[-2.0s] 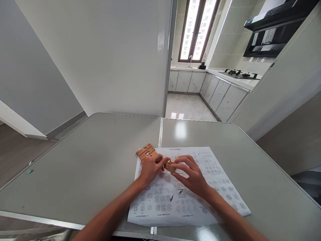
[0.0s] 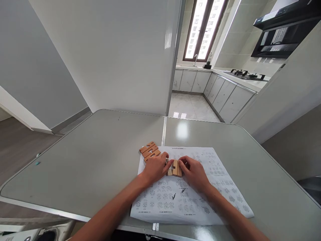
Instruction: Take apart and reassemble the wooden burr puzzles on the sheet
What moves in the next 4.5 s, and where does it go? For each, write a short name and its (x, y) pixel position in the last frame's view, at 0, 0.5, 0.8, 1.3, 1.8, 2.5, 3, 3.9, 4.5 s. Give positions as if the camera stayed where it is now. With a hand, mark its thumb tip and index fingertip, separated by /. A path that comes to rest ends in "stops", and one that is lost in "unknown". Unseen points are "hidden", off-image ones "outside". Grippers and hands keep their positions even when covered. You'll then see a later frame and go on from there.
light wooden notched puzzle piece: (170, 169) (168, 165) (168, 169) (153, 151) hidden hidden (158, 151) stops
light wooden notched puzzle piece: (175, 167) (172, 165) (172, 167) (157, 149) (166, 148) (165, 151) (162, 151) stops
light wooden notched puzzle piece: (180, 168) (178, 168) (176, 167) (160, 148) (170, 147) (168, 150) stops
left hand: (172, 160)/(168, 159) (178, 170)/(173, 157) (179, 180)/(176, 161) (164, 155)/(159, 143) (172, 153)/(166, 143) (171, 157)/(165, 146) (158, 159)/(154, 143) (153, 155)/(152, 146) (141, 142)/(142, 143)
right hand: (180, 161)/(179, 164) (180, 161)/(177, 163) (180, 162)/(176, 162) (181, 159)/(178, 159) (179, 161)/(177, 160) (179, 161)/(177, 161) (179, 161)/(177, 161) (172, 170)/(166, 155) (173, 169)/(165, 157)

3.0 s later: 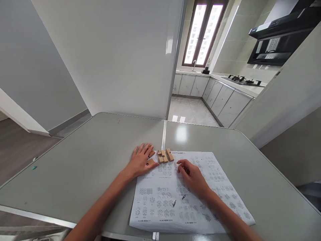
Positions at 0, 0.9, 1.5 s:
set of reddish-brown wooden puzzle pieces: (149, 160) (151, 155) (155, 151)
left hand: (158, 164)/(155, 147) (154, 159)/(153, 150) (142, 147)/(142, 147)
right hand: (180, 166)/(177, 166) (172, 175)/(167, 160) (173, 174)/(165, 161)

